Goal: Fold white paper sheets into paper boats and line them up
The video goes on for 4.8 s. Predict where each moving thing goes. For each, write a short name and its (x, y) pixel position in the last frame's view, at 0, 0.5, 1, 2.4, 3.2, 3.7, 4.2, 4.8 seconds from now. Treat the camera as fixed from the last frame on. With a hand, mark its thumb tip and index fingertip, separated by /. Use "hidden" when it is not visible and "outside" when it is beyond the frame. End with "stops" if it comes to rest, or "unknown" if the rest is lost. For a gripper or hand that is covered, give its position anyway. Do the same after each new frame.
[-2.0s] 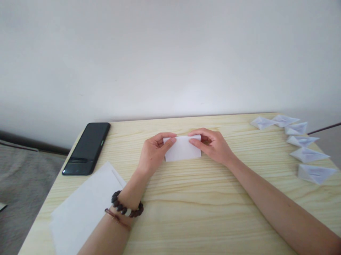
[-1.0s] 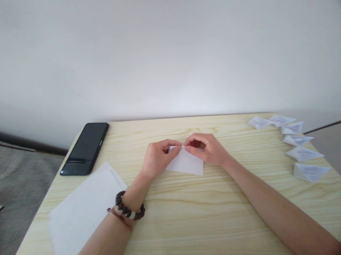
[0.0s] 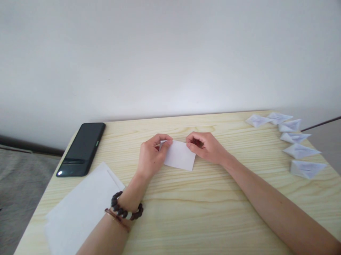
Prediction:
white paper sheet being folded into a boat: (178, 154) (175, 149) (183, 156) (185, 148) (178, 148) (177, 147) (173, 148) (173, 149)
left hand: (172, 141)/(171, 141) (166, 137)/(165, 137) (178, 145)/(178, 145) (176, 143)/(172, 143) (172, 140)/(171, 137) (169, 142)/(172, 138) (168, 141)/(168, 134) (166, 141)/(169, 137)
right hand: (188, 146)/(190, 149) (193, 138)/(194, 139) (185, 147)/(187, 152) (188, 140)/(191, 141) (186, 142)/(192, 148) (186, 139)/(181, 137) (183, 150)/(171, 142) (186, 147)/(171, 142)

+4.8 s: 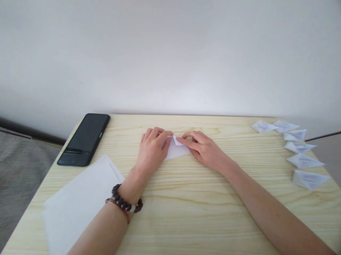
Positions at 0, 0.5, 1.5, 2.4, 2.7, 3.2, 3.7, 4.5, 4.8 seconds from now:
white paper sheet being folded into a boat: (176, 147) (176, 147) (177, 146) (178, 148) (179, 147) (179, 158) (181, 155) (181, 160) (181, 155)
left hand: (170, 138)/(173, 135) (170, 138)/(172, 135) (174, 140)/(172, 137) (174, 141)/(174, 137) (173, 141)/(173, 132) (181, 146)/(181, 148) (178, 142)/(176, 150) (179, 145)/(178, 152) (176, 140)/(176, 147)
right hand: (189, 146)/(175, 140) (189, 147)/(174, 140) (190, 147)/(175, 140) (191, 143)/(184, 146) (195, 141)/(189, 147) (186, 148)/(186, 151) (191, 145)/(195, 153) (190, 150)/(195, 156) (195, 145)/(200, 151)

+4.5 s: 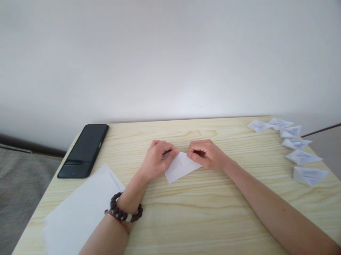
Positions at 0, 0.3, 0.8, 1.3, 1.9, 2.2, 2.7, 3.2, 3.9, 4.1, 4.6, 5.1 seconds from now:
white paper sheet being folded into a boat: (181, 165) (181, 160) (189, 162) (190, 151) (181, 138) (182, 137) (184, 135) (183, 137) (184, 138) (184, 137) (180, 137) (180, 138)
left hand: (178, 150)/(178, 157) (174, 145)/(176, 152) (176, 152)/(183, 154) (176, 150)/(182, 149) (175, 148)/(177, 145) (178, 151)/(180, 145) (178, 151)/(182, 143) (177, 155)/(186, 149) (178, 156)/(189, 149) (177, 155)/(188, 149) (176, 148)/(179, 147) (176, 147)/(177, 146)
right hand: (189, 154)/(195, 160) (194, 149)/(199, 155) (193, 144)/(196, 150) (194, 140)/(190, 133) (186, 147)/(183, 147) (189, 141)/(186, 141) (190, 138)/(192, 142) (190, 138)/(193, 140) (191, 137)/(194, 139) (193, 136)/(194, 139) (187, 146)/(188, 146) (187, 143)/(190, 147)

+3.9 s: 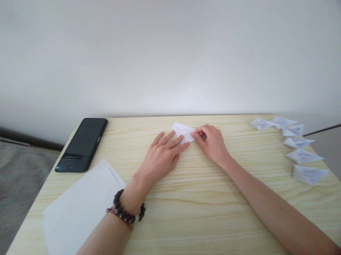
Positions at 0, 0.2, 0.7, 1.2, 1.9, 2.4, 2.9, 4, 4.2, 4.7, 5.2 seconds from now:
left hand: (178, 152)/(189, 145) (177, 151)/(188, 146) (177, 144)/(179, 143) (176, 143)/(177, 142) (175, 143)/(176, 145) (176, 143)/(177, 141) (174, 146)/(182, 143) (167, 150)/(182, 145) stops
right hand: (192, 134)/(194, 135) (194, 133)/(195, 135) (188, 143)/(189, 142) (188, 139)/(190, 143) (188, 140)/(189, 143) (189, 139)/(192, 144) (190, 136)/(194, 143) (190, 137)/(194, 142) (190, 137)/(195, 142) (189, 142)/(191, 136) (199, 141)/(193, 133)

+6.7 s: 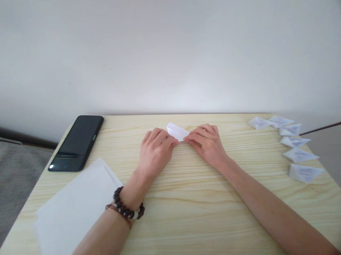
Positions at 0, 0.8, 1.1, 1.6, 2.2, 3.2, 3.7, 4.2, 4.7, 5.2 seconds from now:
white paper sheet being folded into a boat: (178, 132) (178, 137) (180, 139) stops
left hand: (177, 140)/(176, 144) (176, 143)/(174, 131) (179, 146)/(177, 132) (181, 147)/(173, 130) (179, 145)/(169, 127) (178, 145)/(171, 127) (178, 145)/(168, 130) (178, 145)/(168, 130) (177, 145)/(170, 133) (178, 146)/(173, 130)
right hand: (187, 140)/(184, 142) (190, 145)/(185, 144) (183, 144)/(183, 129) (184, 145)/(184, 132) (184, 145)/(183, 131) stops

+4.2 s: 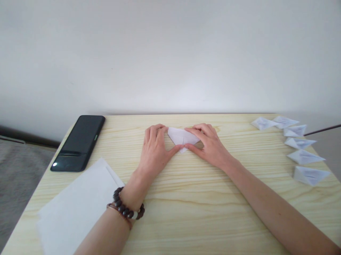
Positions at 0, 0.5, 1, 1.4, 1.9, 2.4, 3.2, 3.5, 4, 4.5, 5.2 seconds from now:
white paper sheet being folded into a boat: (183, 137) (183, 138) (183, 140) (182, 141) (182, 146) (182, 145) (183, 147) (184, 147) (182, 148) (183, 149) (181, 143)
left hand: (180, 145)/(171, 130) (179, 145)/(172, 133) (180, 146)/(175, 131) (181, 148)/(174, 132) (177, 142)/(177, 141) (172, 144)/(173, 144) (168, 152)/(174, 149) (171, 154)/(179, 145) (165, 158)/(173, 148) (172, 157)/(169, 142) (178, 146)/(176, 134)
right hand: (185, 146)/(185, 130) (186, 145)/(185, 130) (186, 146)/(184, 131) (185, 147)/(184, 131) (188, 143)/(184, 139) (191, 144)/(185, 143) (200, 150)/(191, 146) (202, 150)/(194, 147) (202, 152)/(191, 144) (201, 153)/(193, 145) (186, 144)/(185, 136)

